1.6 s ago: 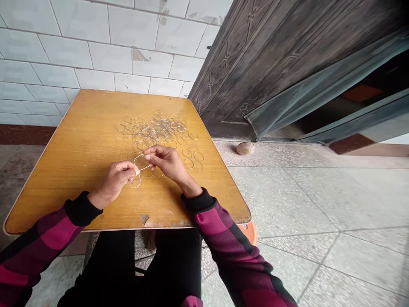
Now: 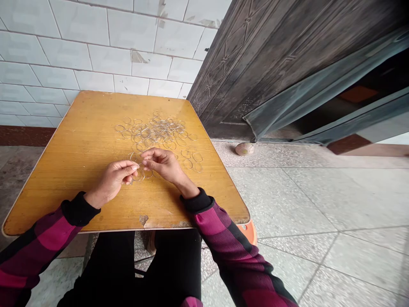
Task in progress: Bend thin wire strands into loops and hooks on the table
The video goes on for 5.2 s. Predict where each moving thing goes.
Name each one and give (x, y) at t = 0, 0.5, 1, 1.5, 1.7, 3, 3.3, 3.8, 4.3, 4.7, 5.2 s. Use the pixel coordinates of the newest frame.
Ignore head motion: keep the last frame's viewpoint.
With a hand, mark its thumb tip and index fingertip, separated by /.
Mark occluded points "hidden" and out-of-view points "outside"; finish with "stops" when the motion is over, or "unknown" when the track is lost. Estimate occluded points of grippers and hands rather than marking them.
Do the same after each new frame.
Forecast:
thin wire bent into two loops: (138, 167) (140, 168) (139, 169) (140, 178) (140, 180) (126, 163) (122, 155) (128, 157) (130, 159) (131, 161) (144, 176)
left hand: (139, 167)/(138, 171) (138, 169)/(139, 173) (138, 169)/(139, 175) (138, 173)/(135, 181) (141, 178)/(136, 186) (130, 163)/(127, 167) (127, 155)/(124, 160) (130, 156)/(127, 162) (132, 158)/(130, 163) (134, 160)/(130, 165) (144, 178)/(140, 184)
right hand: (142, 163)/(141, 158) (142, 165)/(141, 160) (140, 167)/(139, 163) (141, 162)/(137, 152) (139, 166)/(137, 167) (126, 178)/(126, 177) (120, 171)/(133, 152) (126, 162)/(137, 155) (128, 164)/(136, 142) (133, 168)/(138, 143) (148, 183)/(134, 164)

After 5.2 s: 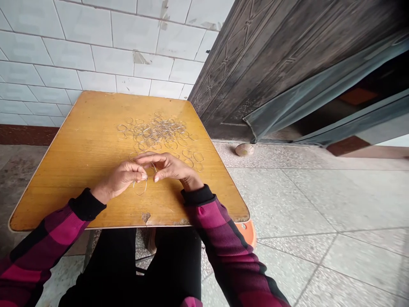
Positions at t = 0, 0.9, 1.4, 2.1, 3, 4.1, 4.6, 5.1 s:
thin wire bent into two loops: (147, 175) (146, 178) (138, 168) (127, 160) (130, 161) (140, 167) (140, 166) (137, 160)
left hand: (146, 177)/(143, 182) (148, 177)/(143, 183) (143, 167)/(140, 171) (134, 155)/(129, 161) (130, 154)/(131, 157) (139, 162)/(139, 167) (139, 162)/(140, 166) (136, 160)/(136, 160)
right hand: (151, 181)/(137, 162) (156, 171)/(140, 167) (149, 169)/(138, 151) (133, 173)/(133, 173) (137, 170)/(137, 167) (142, 156)/(144, 158) stops

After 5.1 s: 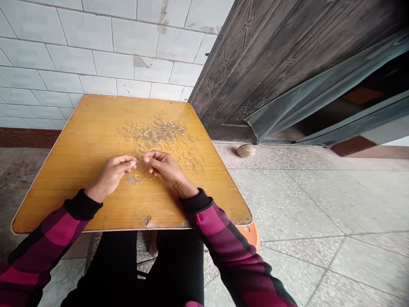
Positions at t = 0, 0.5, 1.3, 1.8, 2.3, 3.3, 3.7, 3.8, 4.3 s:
thin wire bent into two loops: (137, 163) (117, 161) (113, 160) hidden hidden hidden hidden hidden hidden
pile of thin wire rings: (160, 132) (160, 132) (160, 132) (160, 132) (160, 132) (150, 130) (147, 129) (141, 132) (133, 131)
left hand: (137, 163)/(137, 162) (117, 160)/(114, 159) (106, 147)/(102, 152) (124, 162)/(118, 150) (138, 175)/(131, 153) (118, 161)/(114, 142) (126, 155)/(121, 136) (124, 155)/(120, 136) (103, 164)/(100, 145)

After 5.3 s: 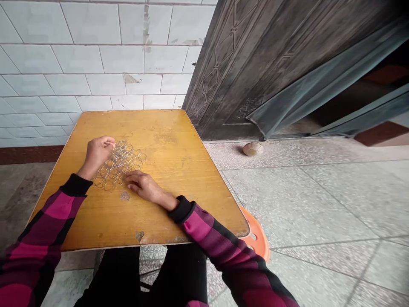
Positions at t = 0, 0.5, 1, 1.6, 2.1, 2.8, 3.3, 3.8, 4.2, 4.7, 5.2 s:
thin silver wire strand: hidden (141, 160) (135, 172) (133, 173) (131, 165) (132, 177) stops
left hand: (114, 145)/(116, 143) (117, 153)/(117, 151) (128, 164)/(128, 161) (127, 172)/(129, 167) (130, 173)/(131, 169) (133, 174)/(132, 179) (130, 172)/(131, 172) (130, 173)/(131, 173) (127, 173)/(129, 168) (124, 167)/(124, 167) (126, 169)/(126, 168)
right hand: (128, 186)/(123, 183) (143, 160)/(142, 161) (137, 172)/(137, 171) (138, 174)/(137, 176) (140, 172)/(139, 174) (136, 176)/(136, 178) (130, 177)/(132, 178) (131, 176)/(132, 178) (139, 173)/(137, 175) (136, 176)/(135, 177) (133, 176)/(134, 178)

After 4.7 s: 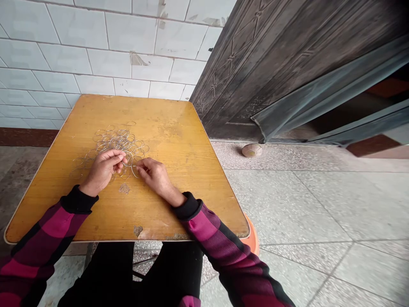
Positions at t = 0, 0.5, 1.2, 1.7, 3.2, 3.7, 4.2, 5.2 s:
thin silver wire strand: (131, 165) (133, 167) (133, 165) (134, 168) (134, 165) (133, 151) (134, 162) (133, 163)
left hand: (125, 157)/(125, 157) (127, 160)/(127, 159) (127, 157)/(125, 158) (129, 160)/(129, 165) (119, 155)/(121, 162) (104, 147)/(106, 153) (121, 157)/(123, 164) (118, 154)/(119, 162)
right hand: (138, 167)/(136, 169) (135, 168)/(135, 170) (133, 173)/(134, 176) (134, 166)/(136, 169) (148, 162)/(148, 163) (158, 152)/(158, 150) (140, 168)/(136, 167) (138, 169)/(138, 172)

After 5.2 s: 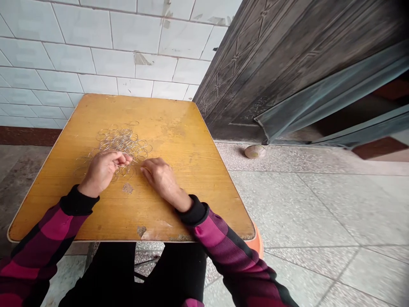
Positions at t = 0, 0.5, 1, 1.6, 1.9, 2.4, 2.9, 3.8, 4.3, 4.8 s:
thin silver wire strand: (137, 163) (147, 183) (142, 171) (132, 158) (128, 158) (134, 171) (138, 181) (140, 181) (139, 180) (151, 172)
left hand: (121, 153)/(123, 161) (133, 164)/(137, 171) (128, 160)/(132, 166) (107, 146)/(108, 150) (100, 143)/(99, 145) (126, 161)/(124, 168) (138, 163)/(137, 167) (140, 168)/(140, 170) (134, 160)/(134, 159) (148, 193)/(149, 193)
right hand: (141, 169)/(141, 172) (145, 170)/(138, 174) (143, 169)/(144, 178) (141, 173)/(143, 179) (142, 177)/(142, 182) (150, 166)/(152, 171) (141, 168)/(143, 170) (141, 172)/(146, 166) (138, 175)/(144, 167) (149, 166)/(157, 158)

